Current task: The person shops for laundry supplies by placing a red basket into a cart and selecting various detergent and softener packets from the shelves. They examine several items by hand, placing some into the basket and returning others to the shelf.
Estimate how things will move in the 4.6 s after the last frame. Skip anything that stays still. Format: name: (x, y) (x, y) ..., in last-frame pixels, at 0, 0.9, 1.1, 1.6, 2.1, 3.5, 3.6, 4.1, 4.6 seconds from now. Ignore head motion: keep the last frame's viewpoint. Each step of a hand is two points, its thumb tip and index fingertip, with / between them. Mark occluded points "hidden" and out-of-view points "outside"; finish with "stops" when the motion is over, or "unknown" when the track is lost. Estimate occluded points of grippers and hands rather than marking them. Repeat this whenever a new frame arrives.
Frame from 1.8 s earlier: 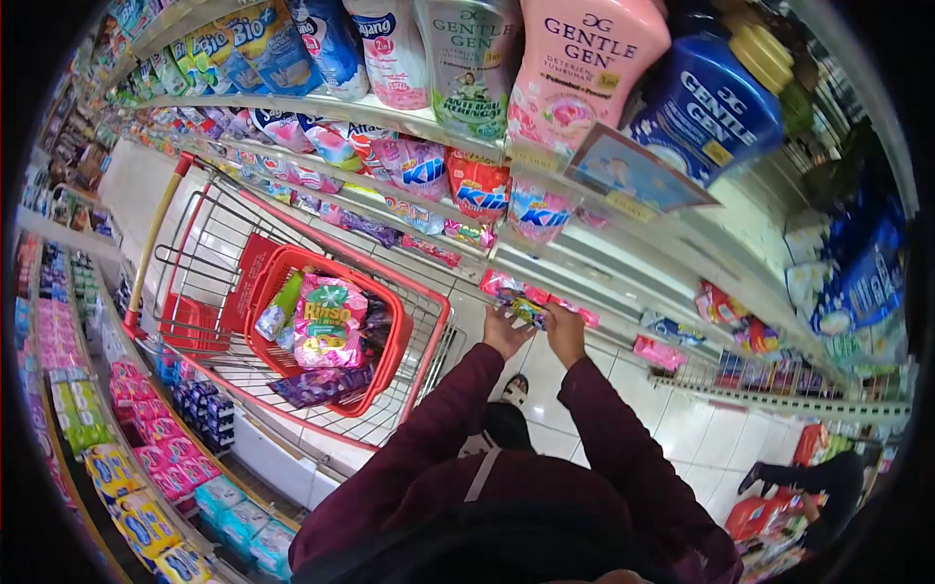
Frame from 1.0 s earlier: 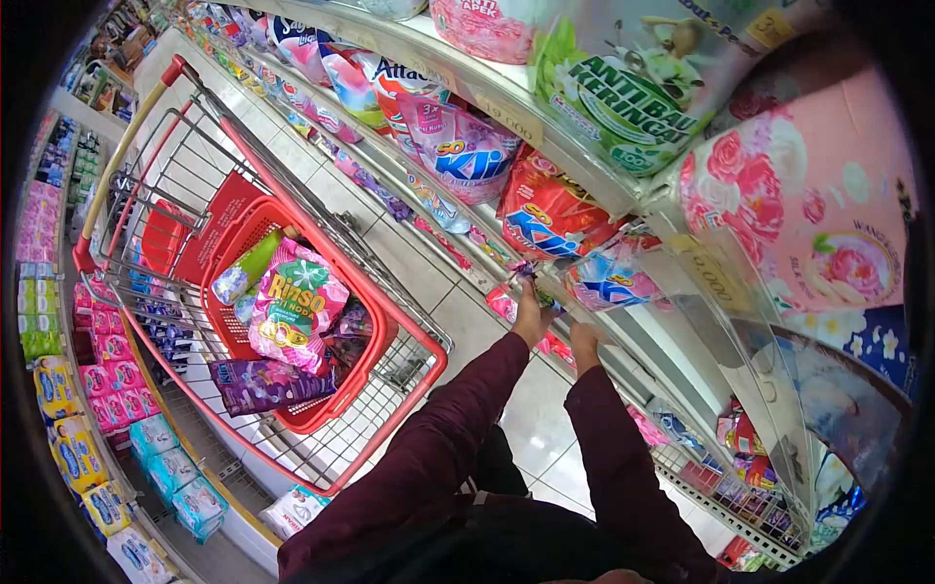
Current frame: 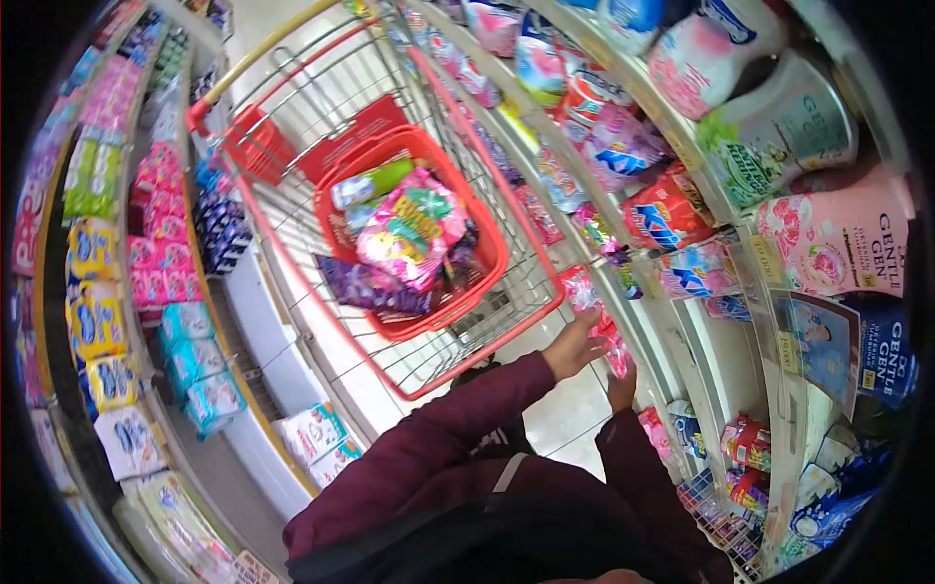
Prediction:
pink Rinso detergent bag: (412, 229) (412, 229) (411, 222) (418, 252) (343, 197) (375, 258) (375, 259) (375, 259) (373, 270)
left hand: (591, 303)/(602, 310) (463, 277)/(460, 273) (461, 239)/(459, 223) (426, 228)/(425, 213) (305, 174)/(303, 164) (368, 305)/(365, 298) stops
right hand: (610, 374)/(627, 356) (528, 431)/(537, 420) (516, 426)/(526, 415) (529, 437)/(539, 430) (534, 428)/(543, 420) (638, 294)/(637, 292) (636, 293)/(636, 291) (633, 293)/(631, 298) (560, 422)/(582, 415)

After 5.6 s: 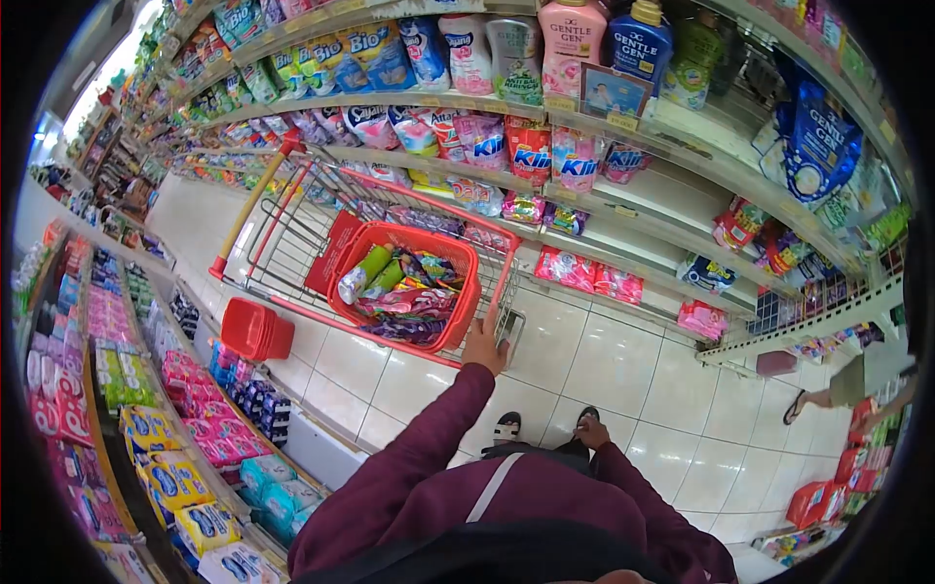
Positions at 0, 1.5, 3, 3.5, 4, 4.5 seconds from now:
pink Rinso detergent bag: (409, 302) (526, 365) (508, 309) (506, 336) (529, 348) (513, 363)
red-trimmed wire shopping cart: (373, 263) (447, 327) stops
left hand: (506, 343)/(490, 310) (532, 394)/(515, 357) (444, 313)/(433, 305) (460, 318)/(456, 316) (474, 362)/(470, 361) (483, 396)/(453, 363)
right hand: (573, 431)/(583, 422) (632, 366)/(615, 357) (528, 283)/(518, 273) (555, 317)/(549, 310) (557, 317)/(562, 315) (582, 334)/(584, 329)

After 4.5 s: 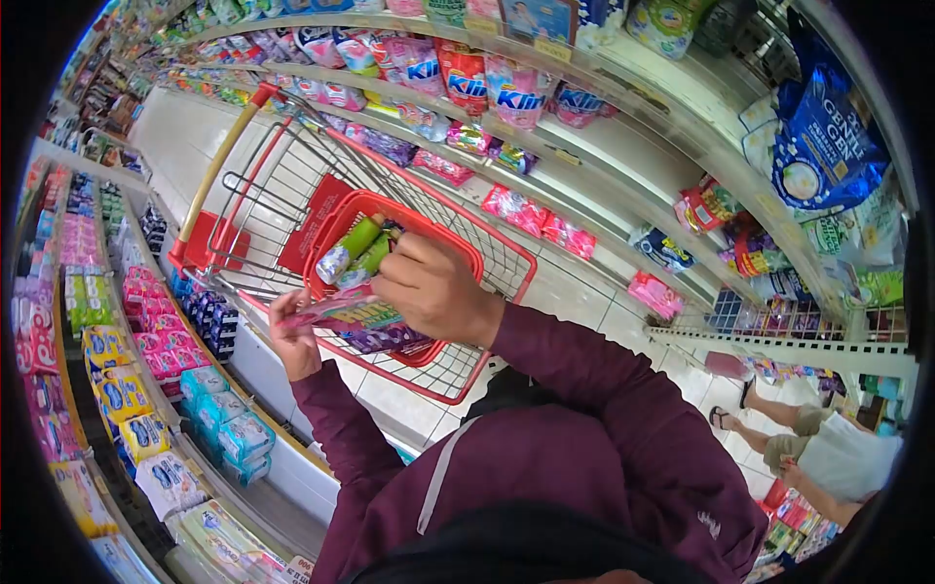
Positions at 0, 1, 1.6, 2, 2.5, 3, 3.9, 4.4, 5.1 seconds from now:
pink Rinso detergent bag: (351, 308) (623, 292) (587, 274) (583, 205) (563, 181) stops
left hand: (319, 337)/(300, 298) (575, 333)/(566, 286) (564, 301)/(550, 292) (570, 240)/(548, 228) (575, 263)/(559, 246) (568, 253)/(553, 233) (596, 278)/(587, 248) (563, 294)/(545, 252) (475, 356)/(449, 348)
right hand: (393, 295)/(388, 291) (623, 358)/(617, 319) (610, 306)/(599, 300) (601, 224)/(593, 219) (579, 196)/(582, 188) (580, 202)/(586, 195) (592, 203)/(603, 197) (584, 192)/(589, 187) (582, 265)/(593, 244)

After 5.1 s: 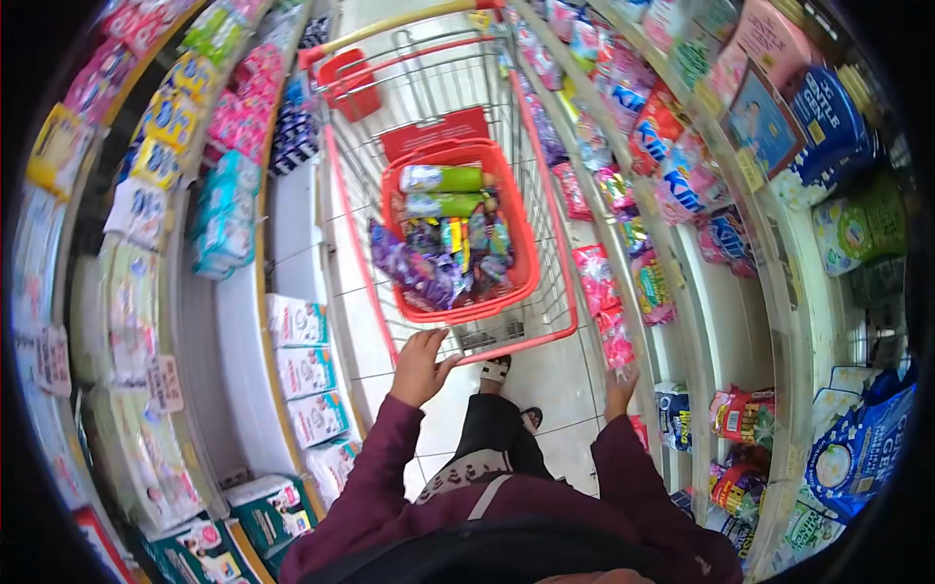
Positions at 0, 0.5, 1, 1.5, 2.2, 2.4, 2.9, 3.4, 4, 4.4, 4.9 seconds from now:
purple So Klin pouch: (415, 270) (415, 272) (419, 265) (482, 254) (600, 430) (599, 412) (539, 349) (717, 293) (707, 249) stops
left hand: (457, 354)/(444, 328) (391, 254)/(390, 245) (398, 223)/(407, 224) (462, 291)/(460, 294) (568, 460)/(612, 418) (595, 435)/(615, 399) (517, 367)/(526, 328) (593, 310)/(610, 255) (698, 263)/(692, 222) (711, 278)/(702, 215) (709, 266)/(700, 210)
right hand: (607, 369)/(631, 361) (458, 382)/(455, 350) (455, 384)/(455, 351) (467, 301)/(497, 255) (646, 462)/(640, 449) (646, 448)/(648, 433) (610, 388)/(594, 373) (738, 315)/(742, 297) (752, 266)/(750, 260) (750, 262)/(753, 258) (748, 290)/(754, 284)

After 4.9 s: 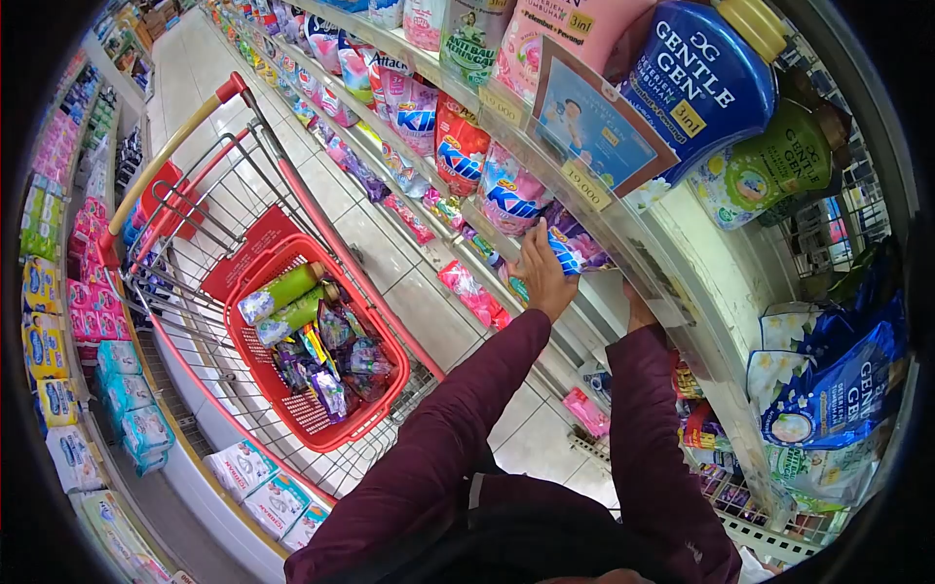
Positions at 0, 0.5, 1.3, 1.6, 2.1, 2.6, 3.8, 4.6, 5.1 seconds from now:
purple So Klin pouch: hidden hidden (637, 291) (622, 308) (611, 292) (613, 305) stops
left hand: (576, 269)/(541, 222) (581, 286)/(533, 228) (476, 337)/(413, 283) (381, 396)/(319, 349) (356, 410)/(305, 368) (381, 450)/(366, 416) (419, 471)/(401, 444) (421, 470)/(401, 451) (418, 475)/(396, 459)
right hand: (630, 267)/(635, 255) (642, 253)/(649, 241) (664, 309)/(672, 295) (654, 315)/(660, 300) (641, 311)/(653, 295) (612, 405)/(624, 395) (688, 283)/(697, 279) (691, 287)/(697, 287) (616, 442)/(616, 433)

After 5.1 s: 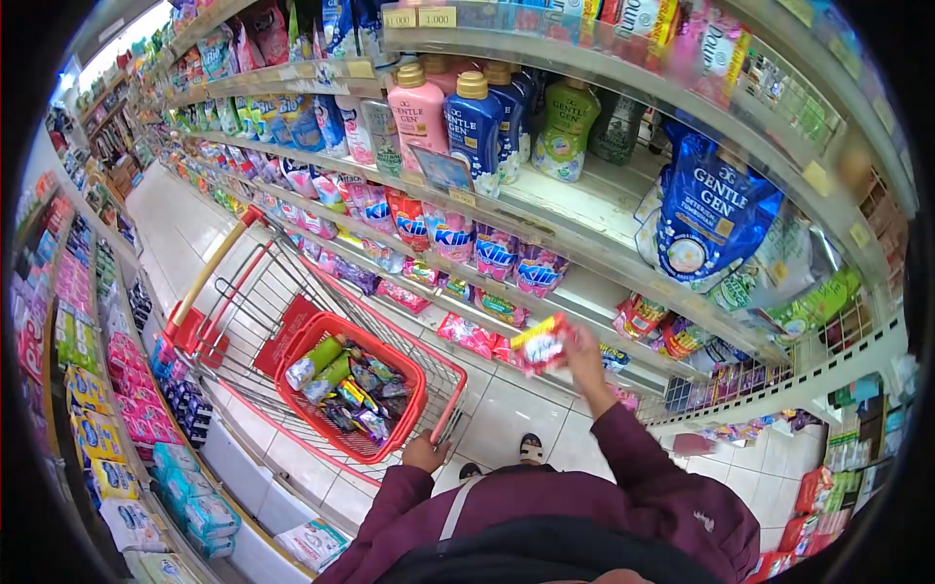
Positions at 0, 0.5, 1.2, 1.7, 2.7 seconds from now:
red Downy sachet pack: (542, 343) (618, 286) (691, 128) outside (633, 18)
red-trimmed wire shopping cart: (321, 358) (318, 358) (289, 335) stops
left hand: (450, 444)/(431, 439) (441, 433)/(420, 420) (677, 120)/(667, 92) outside outside
right hand: (563, 337)/(563, 334) (659, 260)/(644, 249) (732, 156)/(734, 120) (670, 1)/outside (659, 15)/(669, 12)

